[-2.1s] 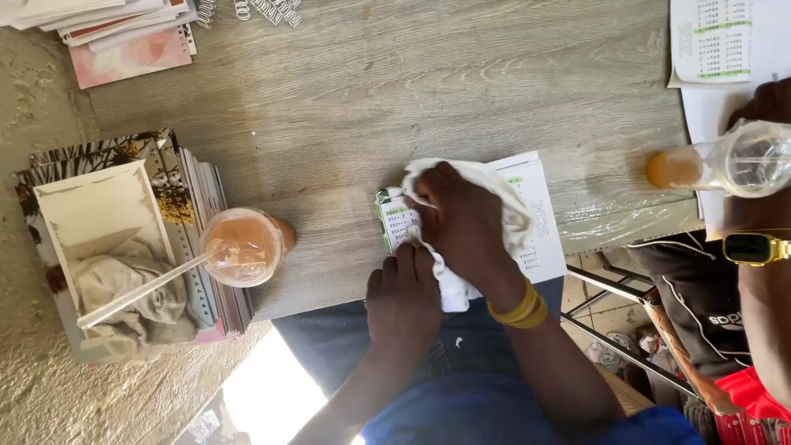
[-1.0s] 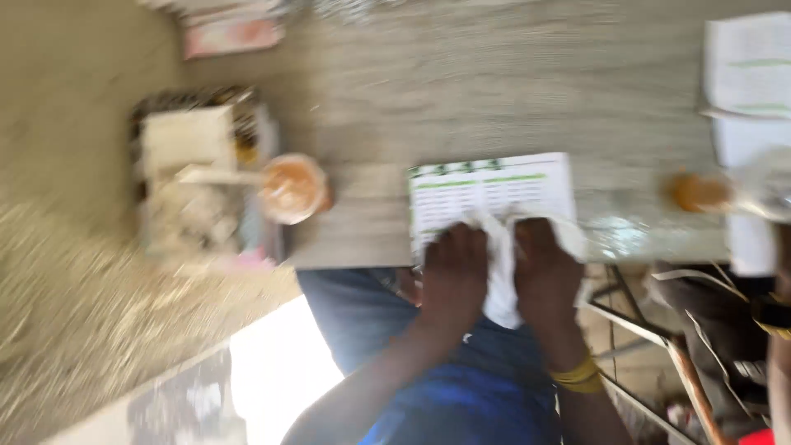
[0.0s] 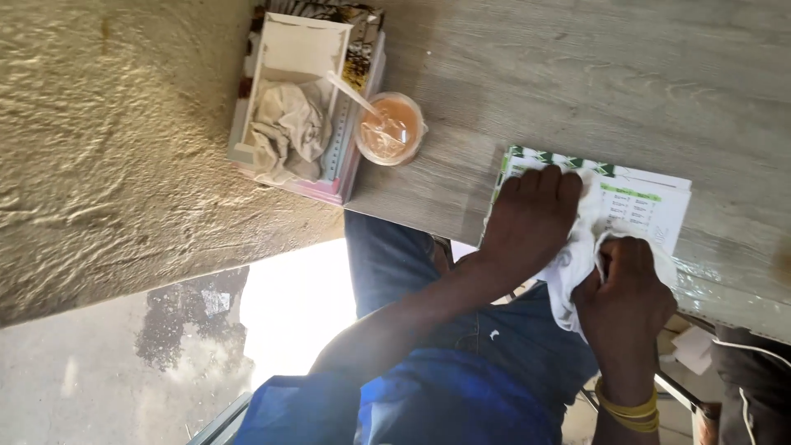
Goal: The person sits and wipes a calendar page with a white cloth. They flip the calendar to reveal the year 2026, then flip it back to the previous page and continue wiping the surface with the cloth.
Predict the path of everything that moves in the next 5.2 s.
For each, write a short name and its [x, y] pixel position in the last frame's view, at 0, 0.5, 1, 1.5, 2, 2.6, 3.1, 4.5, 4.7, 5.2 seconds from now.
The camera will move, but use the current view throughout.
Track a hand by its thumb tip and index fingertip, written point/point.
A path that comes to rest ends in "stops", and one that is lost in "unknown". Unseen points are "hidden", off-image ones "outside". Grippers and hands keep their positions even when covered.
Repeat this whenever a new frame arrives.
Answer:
white wiping cloth: [578, 266] [581, 271] [566, 284] [616, 293] [637, 295] [620, 317] [575, 272] [568, 250] [590, 258] [580, 271]
left hand: [559, 190]/[562, 195] [548, 230]/[547, 234] [548, 234]/[544, 235] [551, 248]/[563, 238] [611, 244]/[618, 255] [625, 248]/[622, 254] [531, 232]/[530, 233] [511, 177]/[509, 178] [583, 209]/[592, 199] [536, 232]/[537, 245]
right hand: [601, 277]/[604, 262] [568, 181]/[593, 195] [587, 234]/[607, 257] [667, 171]/[690, 198] [661, 258]/[687, 285] [605, 335]/[629, 352] [649, 200]/[664, 215] [618, 187]/[629, 210] [617, 193]/[628, 209] [611, 190]/[628, 217]

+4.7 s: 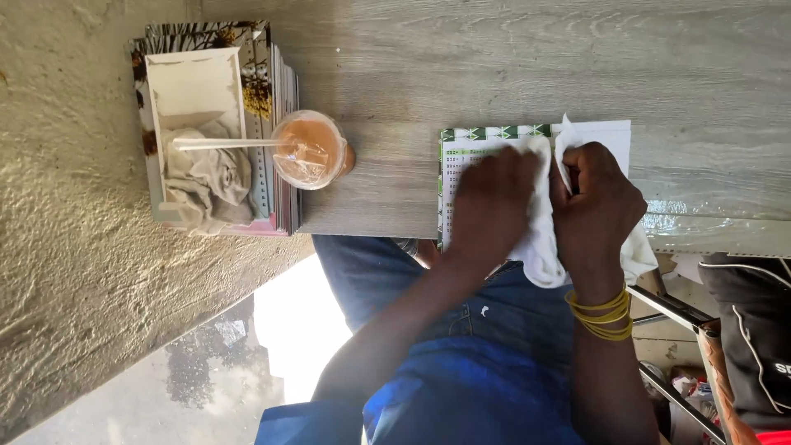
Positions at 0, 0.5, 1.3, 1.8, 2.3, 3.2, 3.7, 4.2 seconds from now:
white wiping cloth: [544, 229] [534, 246] [532, 243] [517, 245] [532, 267] [487, 310] [409, 105] [397, 103]
stiff ASA cover board with 2026 calendar: [535, 192] [535, 192] [537, 191] [543, 201] [542, 203] [526, 220] [533, 220] [729, 223]
left hand: [523, 183]/[527, 172] [479, 221]/[483, 234] [498, 194]/[493, 197] [490, 209]/[479, 214] [506, 260]/[498, 262] [471, 351]/[462, 300] [391, 166]/[376, 175] [537, 372]/[536, 284]
right hand: [552, 157]/[567, 171] [545, 155]/[568, 180] [554, 230]/[576, 242] [540, 215]/[555, 231] [531, 204]/[550, 211] [481, 358]/[469, 324] [489, 279]/[532, 228] [650, 298]/[659, 267]

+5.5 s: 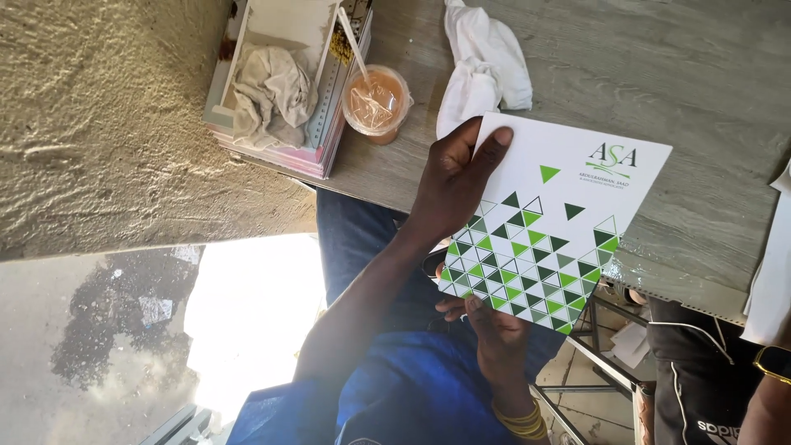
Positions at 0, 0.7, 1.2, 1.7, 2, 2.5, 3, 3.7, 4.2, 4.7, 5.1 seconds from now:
stiff ASA cover board with 2026 calendar: [550, 220] [504, 200] [496, 194] [502, 190] [509, 195] [514, 189] [508, 195] [517, 204] [523, 233] stops
left hand: [506, 132]/[509, 154] [419, 165]/[492, 176] [426, 131]/[473, 140] [440, 129]/[488, 136] [436, 128]/[469, 145] [434, 121]/[465, 112] [436, 127]/[472, 130] [441, 159]/[432, 186] [438, 173]/[427, 201] [447, 174]/[442, 208] [441, 178]/[441, 214]
right hand: [472, 300]/[461, 293] [531, 287]/[527, 256] [480, 291]/[530, 267] [505, 289]/[555, 266] [555, 293]/[577, 275] [567, 294]/[571, 269] [594, 304]/[568, 267] [569, 289]/[554, 270] [563, 298]/[557, 299] [556, 289]/[556, 326] [553, 292]/[548, 326]

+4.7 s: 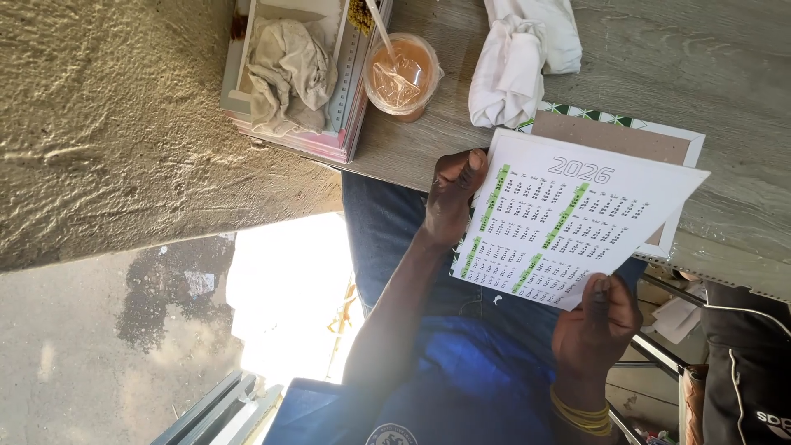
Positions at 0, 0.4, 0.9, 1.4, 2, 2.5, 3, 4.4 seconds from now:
stiff ASA cover board with 2026 calendar: [562, 220] [559, 223] [567, 224] [562, 224] [565, 226] [563, 223] [561, 220] outside
left hand: [479, 156]/[473, 193] [473, 160]/[473, 199] [484, 164]/[488, 198] [479, 157]/[487, 193] [487, 162]/[494, 196] [488, 157]/[492, 193] [494, 145]/[501, 180] [473, 159]/[479, 163]
right hand: [602, 277]/[600, 317] [599, 282]/[591, 317] [604, 277]/[601, 314] [599, 282]/[590, 315] [602, 280]/[595, 312] [600, 279]/[593, 309] [602, 276]/[594, 305] outside

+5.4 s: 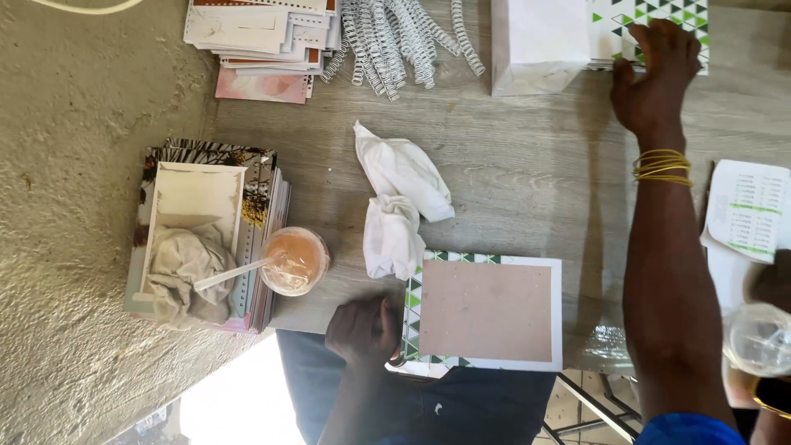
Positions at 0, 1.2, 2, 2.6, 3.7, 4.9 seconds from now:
stiff ASA cover board with 2026 calendar: [649, 31] [629, 84] hidden hidden hidden hidden
thin 2026 calendar sheet: [746, 210] [686, 157] [463, 425] outside [455, 345] [491, 316]
left hand: [381, 299]/[382, 302] [378, 318]/[382, 318] outside [375, 438]/[405, 398] [400, 269]/[385, 269] [425, 284]/[428, 264]
right hand: [623, 64]/[632, 31] [702, 141]/[727, 128] [479, 334]/[459, 305] outside/[459, 423] [525, 371]/[527, 358] [565, 310]/[559, 280]

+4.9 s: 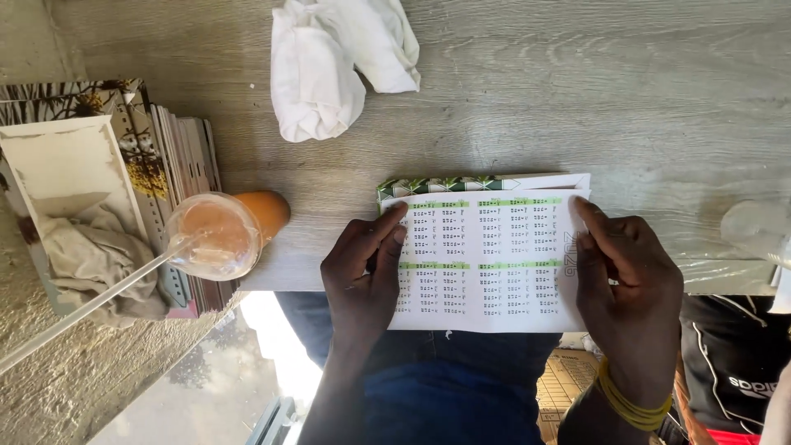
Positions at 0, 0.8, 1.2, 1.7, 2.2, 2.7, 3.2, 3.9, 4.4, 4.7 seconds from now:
left hand: [396, 233]/[398, 205] [399, 224]/[394, 198] [394, 223]/[389, 196] [392, 221]/[388, 196] [389, 219]/[388, 195] [392, 219]/[389, 196] [391, 221]/[389, 196] [387, 228]/[388, 198] stops

